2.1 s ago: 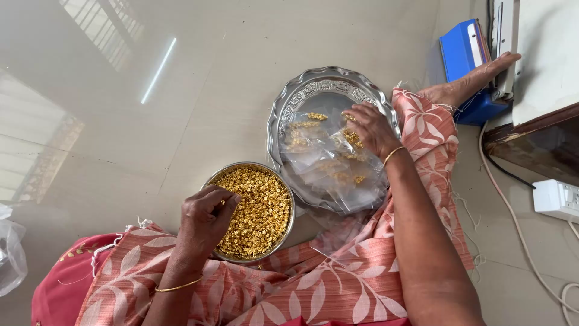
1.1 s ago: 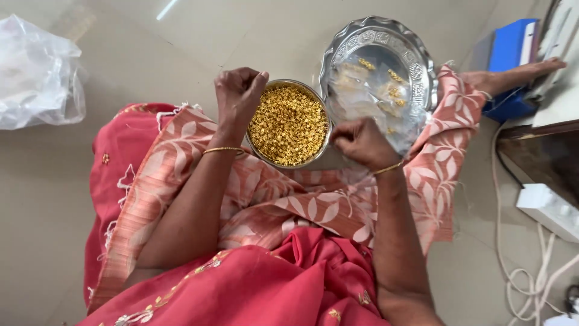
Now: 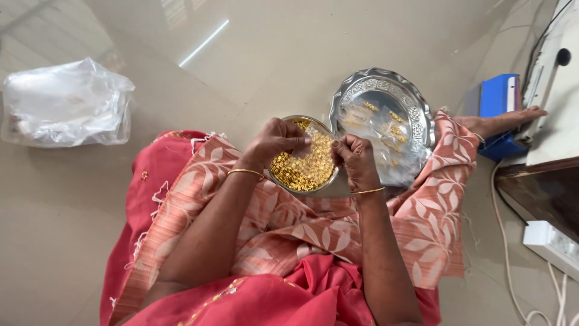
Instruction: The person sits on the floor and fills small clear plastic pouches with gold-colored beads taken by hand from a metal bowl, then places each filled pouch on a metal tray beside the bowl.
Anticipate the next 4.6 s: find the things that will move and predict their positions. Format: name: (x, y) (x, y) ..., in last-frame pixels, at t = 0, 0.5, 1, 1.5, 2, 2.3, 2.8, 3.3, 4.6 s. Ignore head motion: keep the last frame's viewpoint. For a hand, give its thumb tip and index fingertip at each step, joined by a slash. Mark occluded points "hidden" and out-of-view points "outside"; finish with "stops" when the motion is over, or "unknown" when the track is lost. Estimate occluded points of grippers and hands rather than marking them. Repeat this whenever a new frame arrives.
small clear plastic pouch: (317, 156) (315, 146) (318, 152) (310, 154) (302, 150) (298, 151) (306, 151) (307, 156) (423, 172)
handful of gold beads: hidden hidden hidden hidden hidden (299, 163) (321, 155) (322, 149) hidden
left hand: (308, 139)/(309, 140) (327, 139)/(312, 125) (322, 160)/(312, 149) (307, 138)/(302, 136) (294, 144)/(294, 145) (291, 146)/(302, 143) (301, 157)/(297, 144) (305, 164)/(302, 147) (352, 185)/(359, 165)
right hand: (332, 141)/(336, 151) (324, 138)/(336, 158) (327, 138)/(332, 160) (323, 146)/(327, 164) (294, 176)/(296, 168) (293, 188)/(291, 166) (333, 155)/(326, 147) (335, 152)/(324, 138) (447, 175)/(449, 170)

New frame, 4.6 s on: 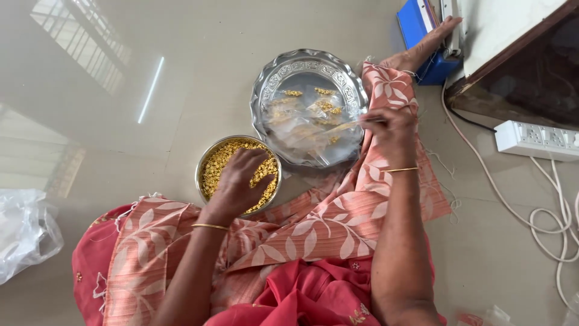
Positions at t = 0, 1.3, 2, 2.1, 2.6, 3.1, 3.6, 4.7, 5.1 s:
small clear plastic pouch: hidden hidden hidden hidden hidden hidden (318, 190) (288, 162) (230, 167)
clear pouch of gold beads: (323, 96) (323, 96) (326, 105) (327, 106) (329, 113) (331, 108) (326, 100) stops
left hand: (274, 176)/(271, 155) (338, 119)/(333, 122) (358, 93)/(346, 85) (353, 94)/(344, 83) (342, 119)/(331, 106) (343, 110)/(324, 115) (312, 204)/(312, 196) (262, 185)/(261, 179) (214, 159)/(188, 143)
right hand: (363, 122)/(363, 117) (360, 144)/(356, 135) (408, 129)/(403, 127) (407, 129)/(401, 127) (393, 126)/(389, 126) (396, 127)/(390, 126) (384, 129)/(378, 130) (322, 176)/(325, 179) (243, 165)/(256, 170)

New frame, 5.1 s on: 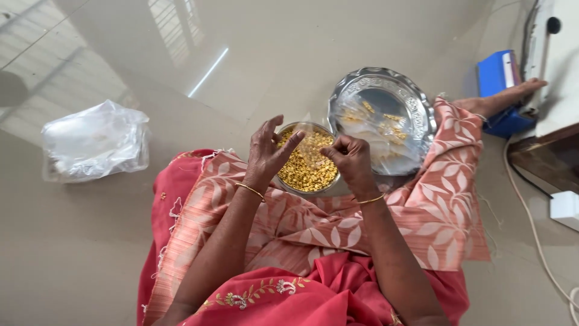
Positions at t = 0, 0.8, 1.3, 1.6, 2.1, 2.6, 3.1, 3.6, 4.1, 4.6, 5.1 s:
small clear plastic pouch: (310, 148) (303, 149) (297, 152) (301, 156) (308, 165) (309, 164) (319, 150) (348, 132) (394, 128) hidden hidden
handful of gold beads: hidden hidden (304, 163) (321, 156) (318, 145) (310, 146) hidden hidden hidden hidden hidden
left hand: (304, 135)/(281, 116) (288, 134)/(291, 136) (281, 142)/(294, 139) (279, 144)/(296, 141) (295, 153)/(304, 152) (297, 155)/(304, 151) (303, 142)/(303, 142) (322, 142)/(315, 116) (318, 139)/(312, 131) (316, 137)/(311, 134) (314, 139)/(307, 138)
right hand: (321, 149)/(331, 157) (315, 153)/(317, 157) (300, 170)/(297, 160) (330, 152)/(322, 148) (332, 143)/(318, 135) (317, 147)/(308, 138) (328, 161)/(326, 132) (362, 129)/(356, 126) (406, 118)/(405, 117) (361, 90)/(358, 87) (350, 128)/(342, 120)

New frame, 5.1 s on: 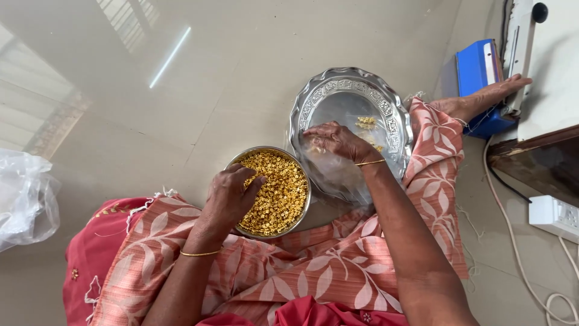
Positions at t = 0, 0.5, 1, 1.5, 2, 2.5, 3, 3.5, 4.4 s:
small clear plastic pouch: hidden hidden hidden hidden (348, 197) (275, 204) (277, 191) (274, 195) (247, 198)
left hand: (263, 178)/(256, 174) (262, 170)/(254, 169) (263, 173)/(249, 180) (263, 181)/(250, 187) (268, 180)/(261, 184) (266, 184)/(266, 183) (269, 180)/(264, 190) (290, 192)/(268, 159) (234, 176)/(247, 177)
right hand: (314, 145)/(304, 135) (358, 133)/(352, 141) (345, 205)/(349, 205) (345, 208)/(349, 203) (352, 208)/(357, 212) (289, 188)/(285, 194) (285, 196)/(289, 201) (276, 199)/(283, 202) (265, 225)/(256, 193)

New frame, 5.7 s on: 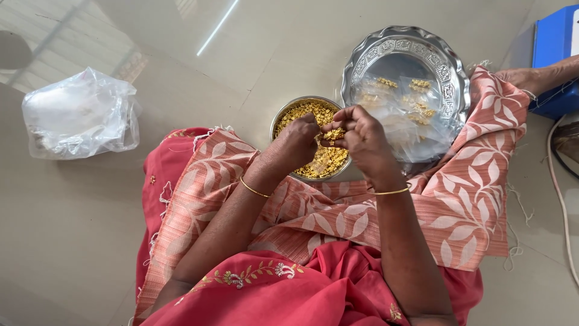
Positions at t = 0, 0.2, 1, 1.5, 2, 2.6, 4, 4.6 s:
small clear plastic pouch: (320, 158) (320, 158) (320, 144) (392, 76) (381, 87) stops
handful of gold beads: (333, 135) (321, 137) hidden hidden hidden hidden hidden hidden
left hand: (311, 138)/(316, 140) (312, 140)/(317, 138) (329, 138)/(322, 136) (319, 126)/(318, 115) (312, 116)/(306, 114) (307, 121)/(301, 126) (312, 125)/(304, 130) (313, 127)/(304, 132)
right hand: (350, 135)/(333, 120) (342, 135)/(334, 121) (326, 159)/(325, 134) (410, 78)/(397, 65) (413, 102)/(409, 93) (382, 165)/(380, 169) (374, 170)/(382, 175) (389, 168)/(389, 168)

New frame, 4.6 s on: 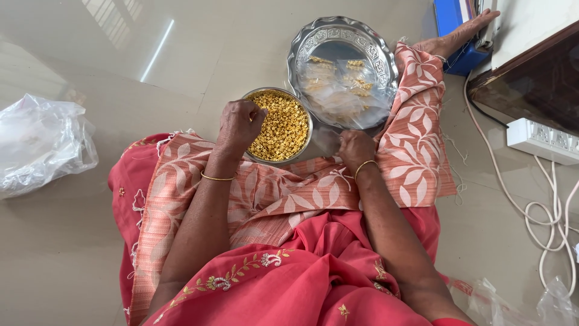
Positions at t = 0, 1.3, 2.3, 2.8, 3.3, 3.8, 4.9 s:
small clear plastic pouch: (327, 142) (303, 154) (306, 137) (305, 151) (302, 141) (293, 132) (249, 99)
left hand: (266, 110)/(260, 116) (299, 133)/(293, 142) (312, 150)/(293, 152) (297, 138)/(287, 152) (309, 146)/(294, 144) (282, 121)/(288, 123) (239, 103)/(244, 104)
right hand: (342, 140)/(342, 139) (313, 141)/(316, 149) (307, 133)/(309, 144) (318, 143)/(320, 147) (307, 136)/(309, 141) (294, 123)/(293, 124) (278, 132)/(274, 131)

